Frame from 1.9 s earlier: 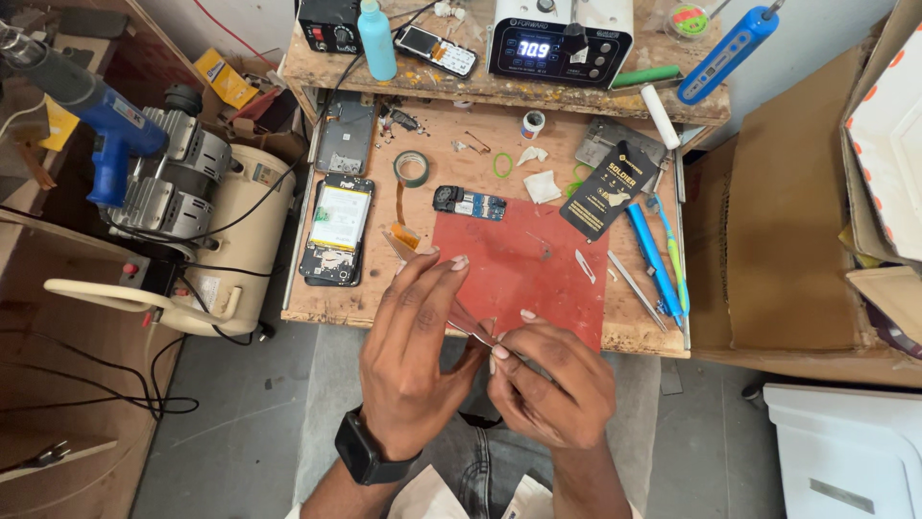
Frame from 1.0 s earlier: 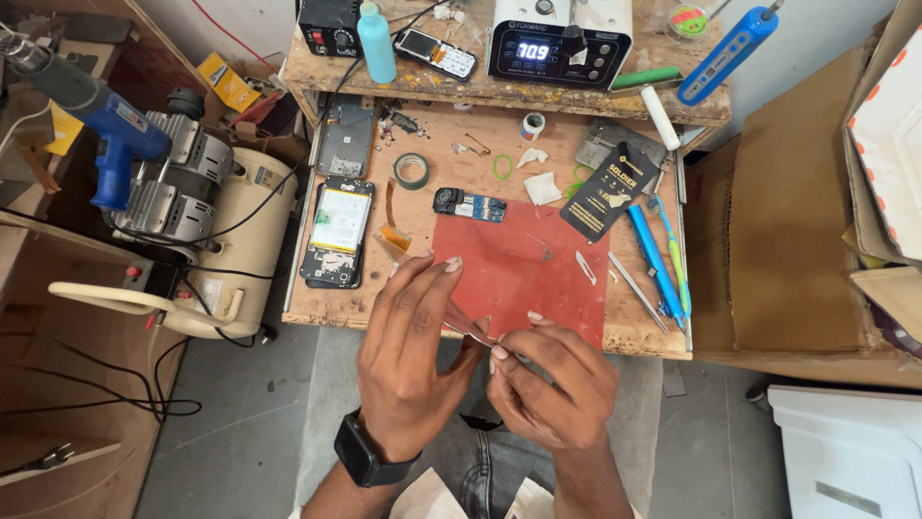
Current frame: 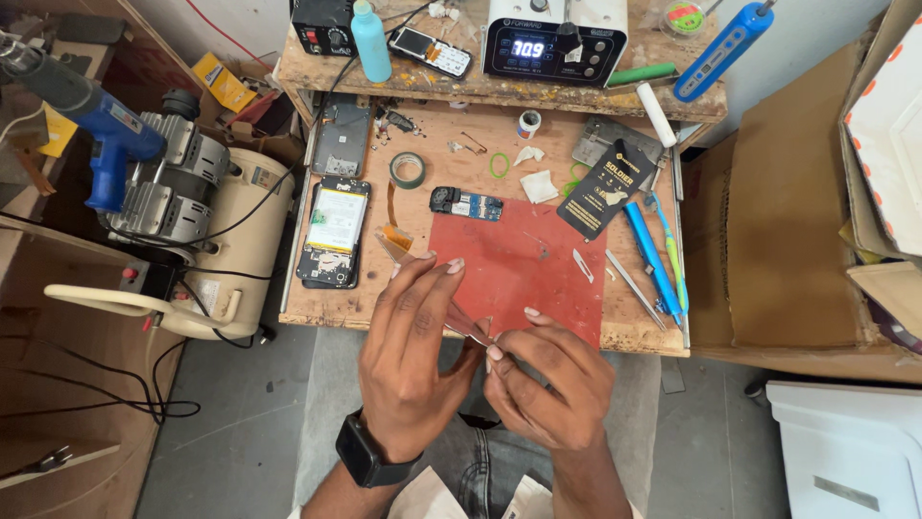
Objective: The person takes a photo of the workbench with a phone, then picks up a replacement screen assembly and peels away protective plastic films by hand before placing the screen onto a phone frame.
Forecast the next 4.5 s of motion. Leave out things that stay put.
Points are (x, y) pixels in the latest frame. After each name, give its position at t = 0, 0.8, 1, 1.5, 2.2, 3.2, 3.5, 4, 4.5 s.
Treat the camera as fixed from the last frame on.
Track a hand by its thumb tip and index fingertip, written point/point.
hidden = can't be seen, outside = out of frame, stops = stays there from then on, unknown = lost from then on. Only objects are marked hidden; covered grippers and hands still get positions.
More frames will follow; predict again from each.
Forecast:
phone screen assembly with silver back and orange flex cable: (449, 308) (448, 309) (449, 308) (450, 308) (471, 306) (475, 329) (461, 349) (471, 306) (470, 310)
left hand: (477, 335)/(452, 267) (476, 333)/(451, 265) (478, 336)/(454, 265) (481, 338)/(455, 266) (503, 361)/(467, 276) (457, 380)/(422, 242) (420, 373)/(455, 244) (474, 315)/(473, 305) (472, 312)/(469, 306)
right hand: (491, 344)/(506, 365) (493, 346)/(508, 367) (493, 345)/(506, 365) (495, 344)/(507, 361) (508, 370)/(520, 325) (509, 358)/(552, 285) (489, 369)/(493, 322) (503, 320)/(513, 314) (526, 292)/(529, 291)

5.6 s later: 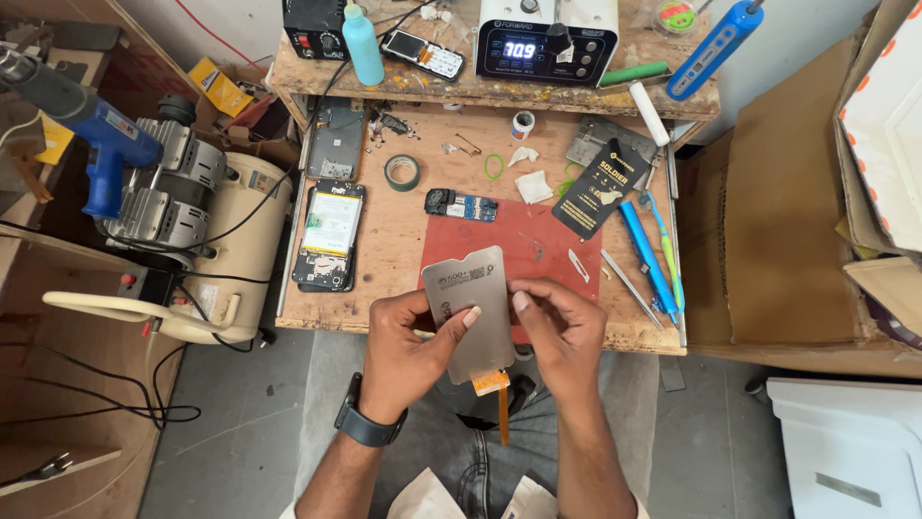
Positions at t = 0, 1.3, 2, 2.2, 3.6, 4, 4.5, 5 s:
phone screen assembly with silver back and orange flex cable: (470, 314) (493, 334) (491, 328) (491, 328) (496, 335) stops
left hand: (472, 313)/(467, 313) (492, 337)/(487, 328) (491, 331)/(487, 320) (491, 333)/(484, 323) (496, 338)/(497, 324) stops
right hand: (524, 299)/(515, 287) (532, 294)/(535, 281) (536, 300)/(525, 284) (534, 304)/(527, 286) (543, 306)/(532, 298) stops

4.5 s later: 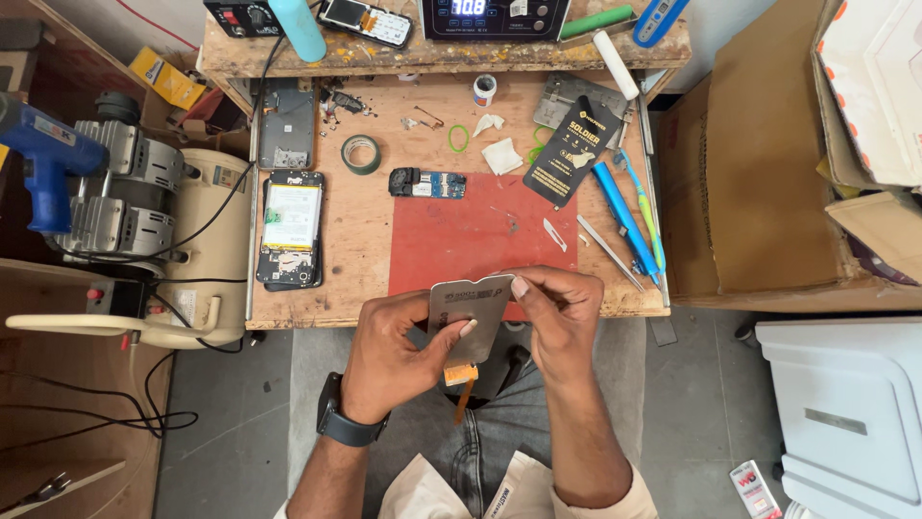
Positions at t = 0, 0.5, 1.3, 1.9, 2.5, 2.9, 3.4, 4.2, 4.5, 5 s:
phone screen assembly with silver back and orange flex cable: (468, 319) (468, 319) (468, 319) (469, 321) (450, 297) (439, 294) (440, 293) (445, 295) stops
left hand: (465, 325)/(463, 309) (466, 326)/(462, 310) (467, 326)/(465, 312) (470, 328)/(465, 313) (409, 292)/(402, 266) (396, 291)/(395, 268) (394, 288)/(396, 263) (401, 289)/(398, 264) (396, 286)/(397, 264) (403, 292)/(400, 267)
right hand: (519, 283)/(506, 278) (515, 282)/(504, 275) (516, 282)/(506, 273) (513, 279)/(504, 275) (469, 294)/(467, 280) (473, 287)/(468, 274) (475, 287)/(471, 276) (477, 286)/(472, 277) (479, 288)/(473, 278) (485, 292)/(472, 280)

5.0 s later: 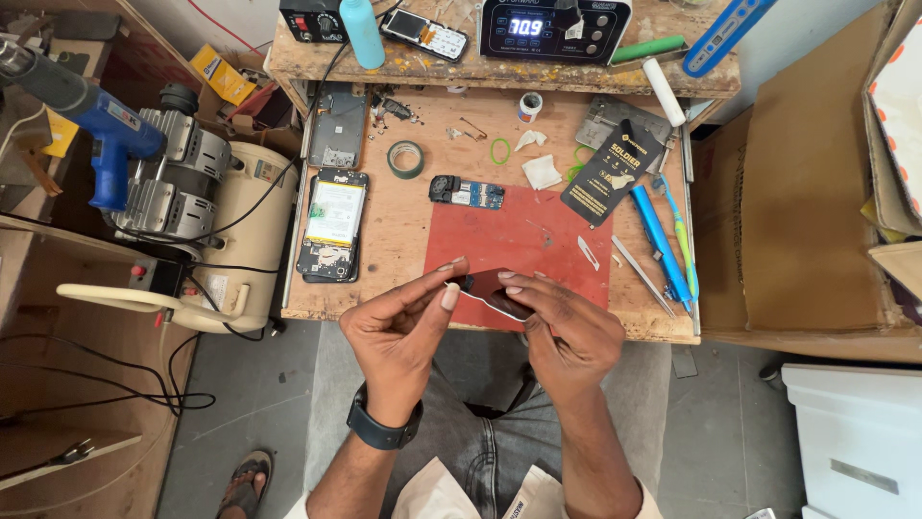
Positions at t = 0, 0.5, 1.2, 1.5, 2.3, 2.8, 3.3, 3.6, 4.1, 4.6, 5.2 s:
phone screen assembly with silver back and orange flex cable: (493, 294) (516, 286) (517, 289) (514, 288) (515, 292) (532, 293) (530, 308) (518, 304) (499, 310) (500, 311) (492, 316)
left hand: (449, 290)/(449, 266) (448, 292)/(455, 283) (439, 301)/(446, 303) (435, 300)/(439, 304) (410, 272)/(409, 280) (422, 272)/(425, 271) (461, 292)/(457, 297) (484, 318)/(465, 278) (474, 300)/(464, 283) (459, 293)/(466, 278) (467, 297)/(452, 289)
right hand: (528, 299)/(518, 286) (536, 293)/(524, 290) (517, 296)/(513, 304) (510, 294)/(509, 304) (529, 295)/(536, 286) (545, 298)/(554, 289) (552, 289)/(553, 280) (534, 295)/(539, 290) (512, 303)/(519, 301) (512, 304)/(517, 299) (506, 308)/(510, 303)

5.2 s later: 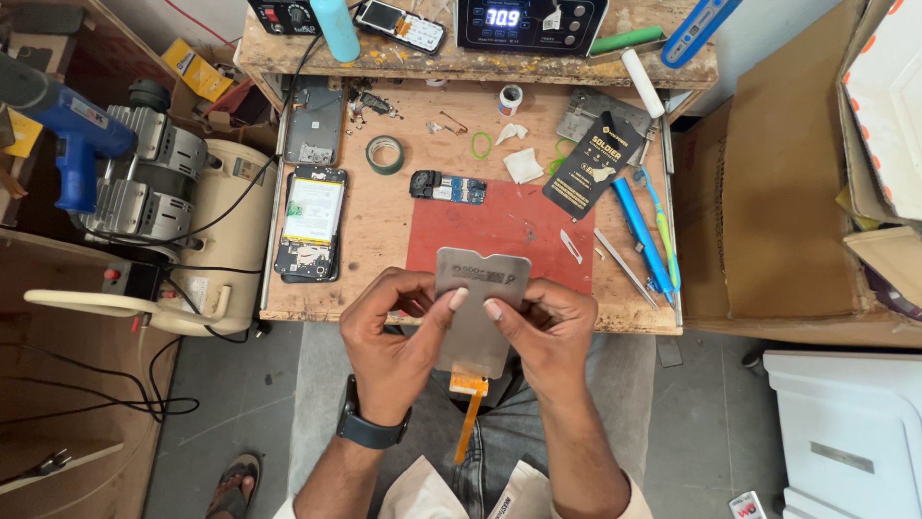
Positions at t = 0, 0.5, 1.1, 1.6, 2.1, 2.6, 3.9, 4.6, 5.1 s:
phone screen assembly with silver back and orange flex cable: (478, 313) (473, 316) (472, 317) (477, 314) (491, 313) (503, 316) (434, 288) (480, 245) (478, 245)
left hand: (452, 294)/(437, 287) (426, 278)/(432, 279) (410, 277)/(416, 270) (470, 312)/(452, 301) (482, 314)/(470, 307) (489, 327)/(482, 316) (424, 283)/(417, 277) (454, 289)/(444, 285) (459, 293)/(458, 289)
right hand: (493, 305)/(496, 299) (487, 308)/(491, 300) (487, 305)/(493, 303) (494, 299)/(501, 297) (525, 278)/(516, 289) (508, 300)/(545, 252) (548, 284)/(538, 280) (491, 297)/(493, 275) (490, 299)/(493, 275)

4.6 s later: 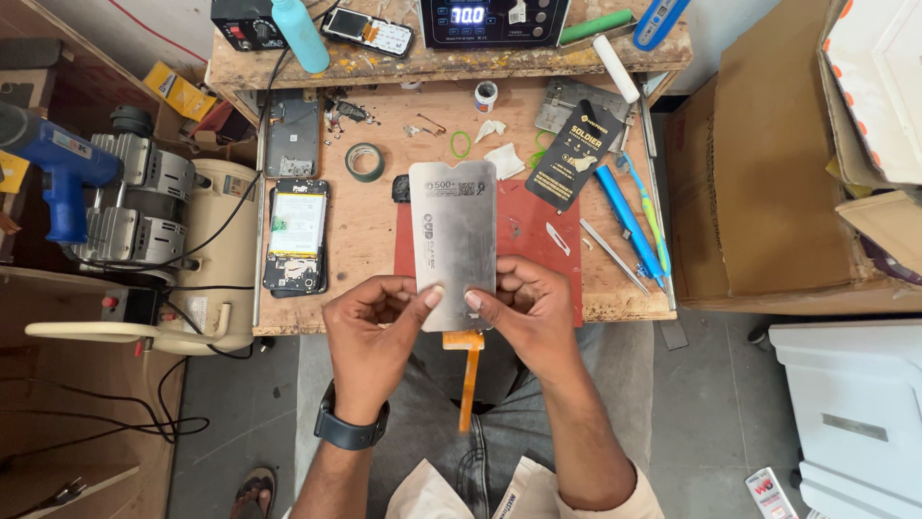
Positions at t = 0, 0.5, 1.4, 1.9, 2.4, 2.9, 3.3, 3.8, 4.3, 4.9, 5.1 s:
phone screen assembly with silver back and orange flex cable: (455, 247) (453, 247) (445, 256) (436, 259) (434, 261) (410, 279) stops
left hand: (432, 292)/(423, 289) (437, 296)/(437, 292) (419, 295)/(420, 283) (375, 267)/(390, 265) (369, 292)/(359, 271) (403, 292)/(391, 263) (412, 294)/(398, 274) (408, 295)/(395, 271) (401, 292)/(393, 276) stops
right hand: (470, 298)/(471, 275) (470, 299)/(471, 276) (463, 310)/(466, 288) (458, 312)/(462, 292) (458, 315)/(459, 292) (444, 324)/(443, 303) stops

